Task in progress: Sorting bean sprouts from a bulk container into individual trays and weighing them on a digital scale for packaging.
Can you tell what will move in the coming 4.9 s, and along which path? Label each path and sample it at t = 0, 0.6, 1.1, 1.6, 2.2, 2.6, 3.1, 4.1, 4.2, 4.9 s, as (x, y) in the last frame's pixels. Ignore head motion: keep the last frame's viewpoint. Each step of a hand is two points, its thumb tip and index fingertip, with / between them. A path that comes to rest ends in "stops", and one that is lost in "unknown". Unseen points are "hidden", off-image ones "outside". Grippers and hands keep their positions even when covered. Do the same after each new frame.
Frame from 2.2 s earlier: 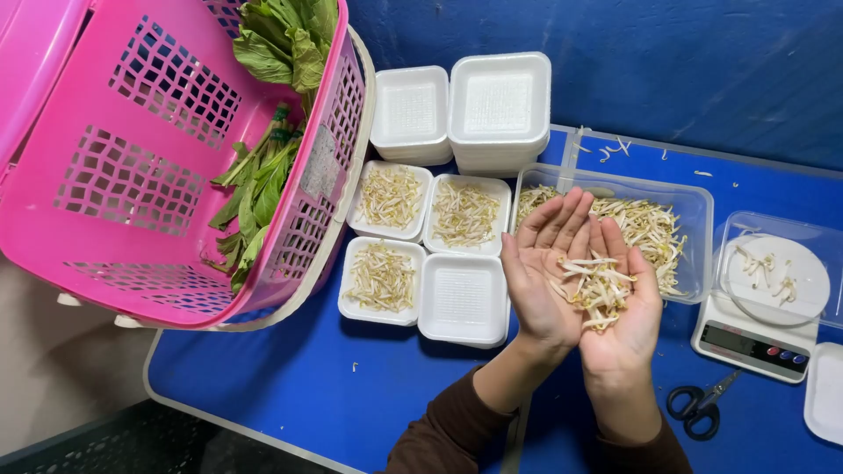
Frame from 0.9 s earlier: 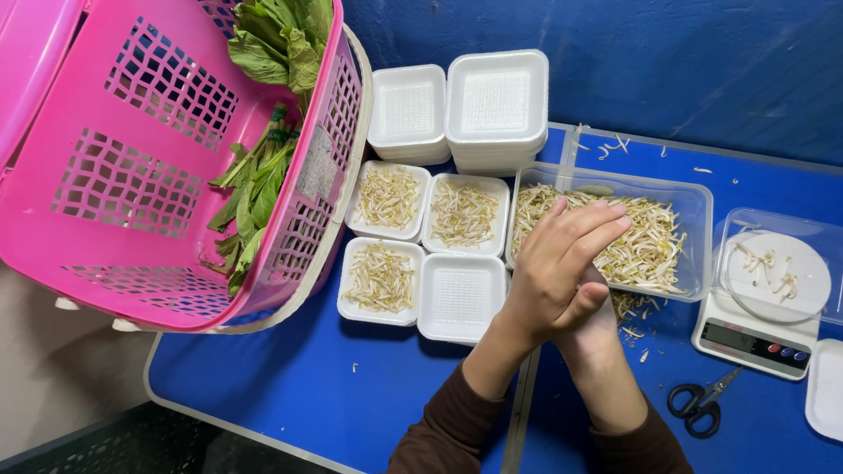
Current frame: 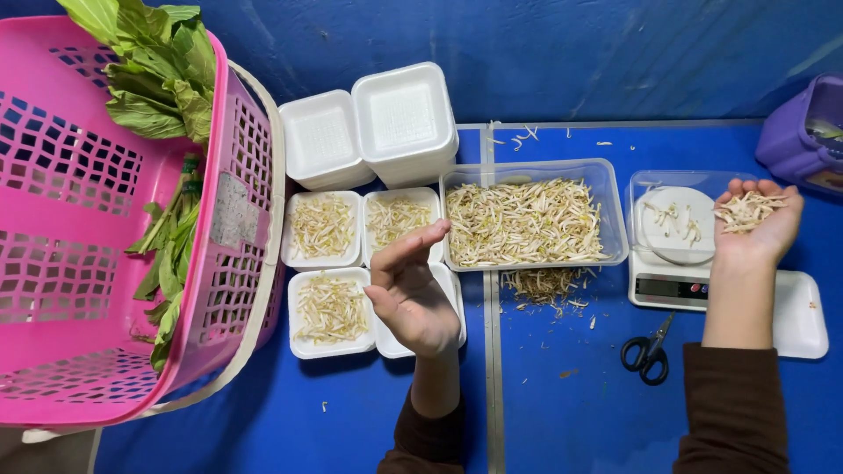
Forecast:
handful of bean sprouts: (748, 211) (713, 210) (676, 215) stops
handful of bean sprouts: hidden hidden hidden hidden hidden (524, 233) (560, 217) (495, 263) (499, 264) (548, 280)
left hand: (368, 294)/(418, 243) (369, 294)/(419, 247) (366, 296)/(415, 249) (365, 295)/(417, 247) (364, 299)/(423, 256) (369, 284)/(426, 246) (455, 217)/(470, 198) (490, 231)/(525, 214) (492, 230)/(530, 213) (534, 245)/(574, 232)
right hand: (788, 190)/(767, 188) (777, 177)/(754, 177) (792, 168)/(766, 165) (783, 169)/(758, 170) (514, 262)/(499, 218) (523, 237)/(516, 229) (552, 208)/(552, 202) (510, 271)/(502, 255) (517, 270)/(506, 258) (562, 255)/(544, 250)

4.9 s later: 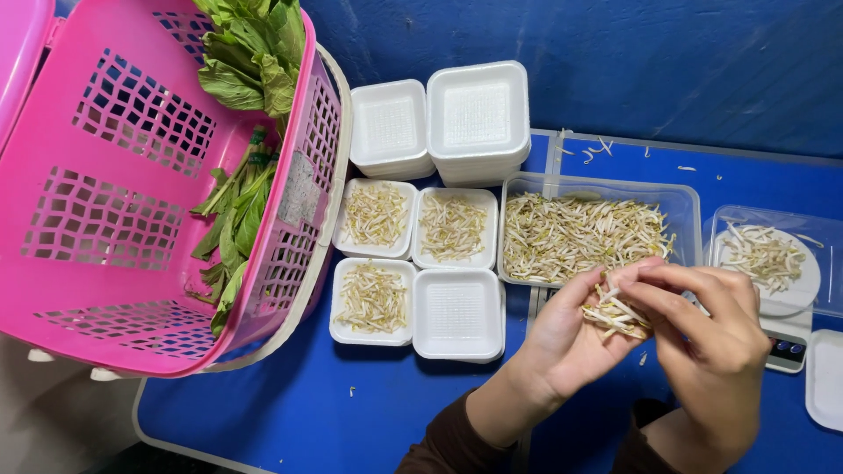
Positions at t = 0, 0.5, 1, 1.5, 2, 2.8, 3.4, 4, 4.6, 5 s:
handful of bean sprouts: (616, 311) (618, 311) (593, 297) (586, 294) (585, 292) (565, 282) (585, 292) (583, 295) (609, 276) (805, 261)
left hand: (606, 271)/(655, 264) (610, 269)/(657, 262) (581, 258)/(623, 241) (569, 253)/(614, 238) (569, 252)/(616, 236) (550, 242)/(595, 224) (570, 251)/(615, 233) (539, 243)/(615, 221) (639, 324)/(605, 210) (577, 329)/(564, 223)
right hand: (644, 289)/(625, 280) (654, 277)/(647, 287) (646, 287)/(628, 275) (640, 289)/(619, 274) (643, 287)/(615, 268) (667, 286)/(661, 271) (626, 302)/(627, 285) (684, 259)/(652, 238) (621, 234)/(602, 213) outside/(826, 208)

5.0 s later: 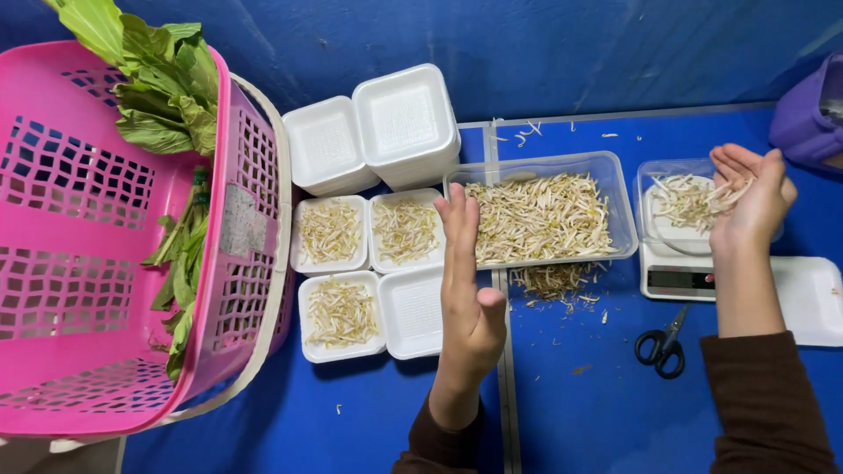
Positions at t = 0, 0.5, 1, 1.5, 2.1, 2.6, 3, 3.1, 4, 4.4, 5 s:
handful of bean sprouts: hidden hidden hidden hidden hidden hidden (537, 222) (555, 214) (511, 250) (517, 246) (521, 247)
left hand: (489, 297)/(471, 204) (481, 292)/(462, 203) (480, 305)/(478, 210) (476, 303)/(478, 210) (460, 297)/(467, 218) (463, 304)/(469, 214) (454, 246)/(471, 190) (453, 212)/(449, 176) (507, 210)/(544, 193) (509, 214)/(543, 195) (513, 214)/(549, 202)
right hand: (772, 155)/(725, 148) (684, 217)/(643, 234) (551, 318)/(543, 309) (546, 312)/(544, 308) (539, 249)/(528, 225) (521, 264)/(508, 233) (529, 223)/(525, 216) (538, 213)/(536, 204) (508, 248)/(504, 242) (514, 239)/(508, 222) (560, 214)/(544, 207)

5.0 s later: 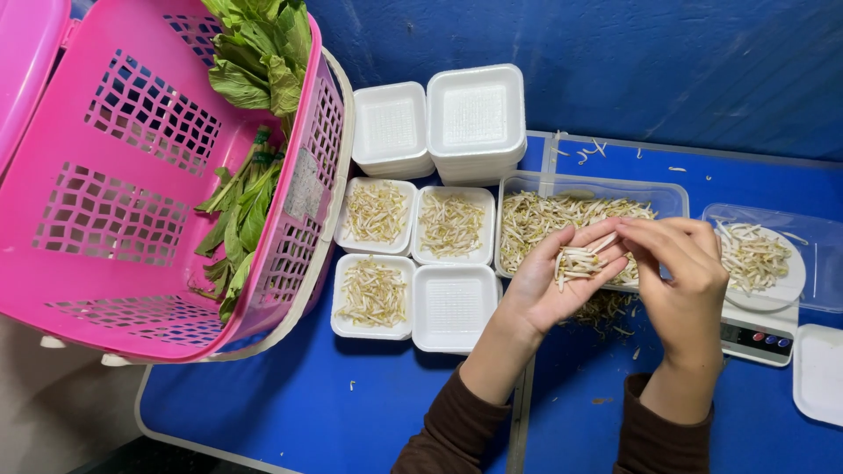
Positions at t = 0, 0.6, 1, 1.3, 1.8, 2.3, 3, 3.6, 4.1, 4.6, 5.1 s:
left hand: (576, 227)/(617, 223) (579, 229)/(620, 224) (575, 227)/(615, 220) (573, 228)/(613, 219) (575, 227)/(617, 223) (578, 228)/(617, 222) (558, 221)/(599, 209) (561, 224)/(602, 212) (570, 227)/(610, 216) (570, 226)/(611, 217) (572, 227)/(594, 204)
right hand: (632, 236)/(618, 225) (657, 230)/(637, 226) (657, 232)/(638, 225) (652, 234)/(633, 230) (640, 237)/(627, 231) (641, 238)/(623, 233) (629, 296)/(620, 283) (626, 293)/(629, 294) (642, 282)/(637, 269) (645, 277)/(643, 282) (638, 231)/(644, 224)

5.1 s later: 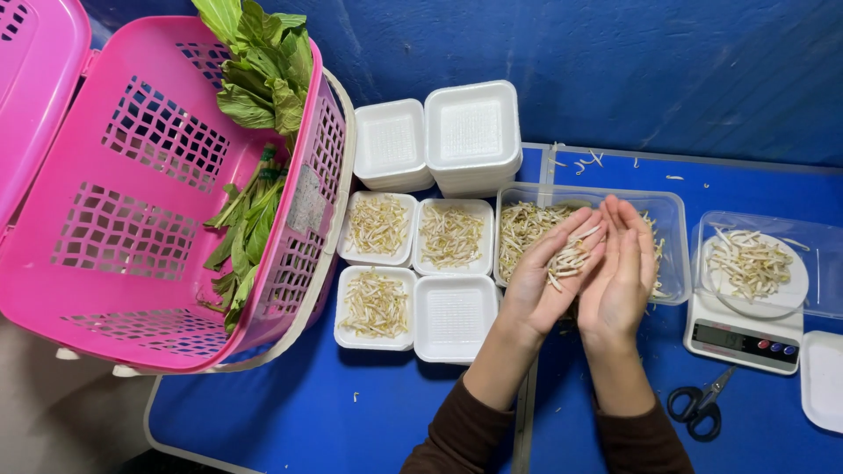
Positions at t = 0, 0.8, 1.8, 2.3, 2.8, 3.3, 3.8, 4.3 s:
left hand: (566, 236)/(588, 212) (603, 249)/(610, 218) (532, 237)/(545, 203) (577, 246)/(572, 210) (584, 248)/(577, 212) stops
right hand: (629, 238)/(634, 232) (578, 241)/(568, 237) (818, 232)/(802, 220) (579, 248)/(581, 203) (582, 254)/(581, 205) stops

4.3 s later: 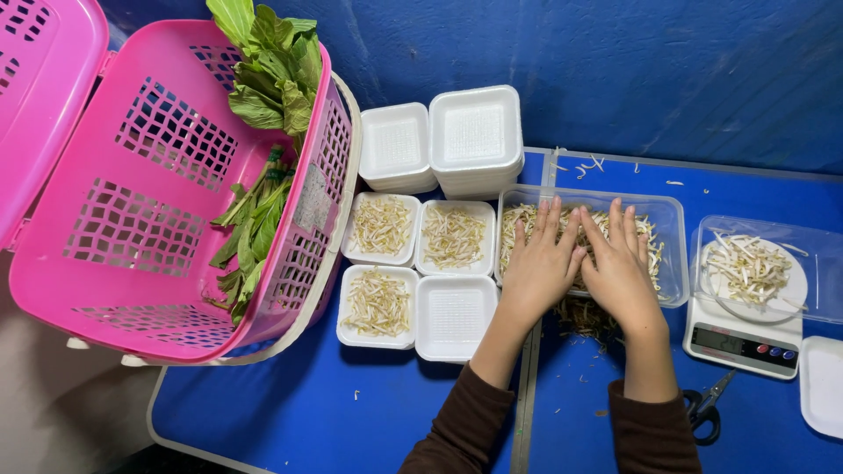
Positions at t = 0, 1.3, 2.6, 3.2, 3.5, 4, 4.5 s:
right hand: (585, 255)/(581, 211) (585, 255)/(580, 212) (585, 255)/(580, 211) (584, 254)/(579, 211) (586, 252)/(576, 224) (648, 237)/(645, 220) (771, 277)/(771, 253)

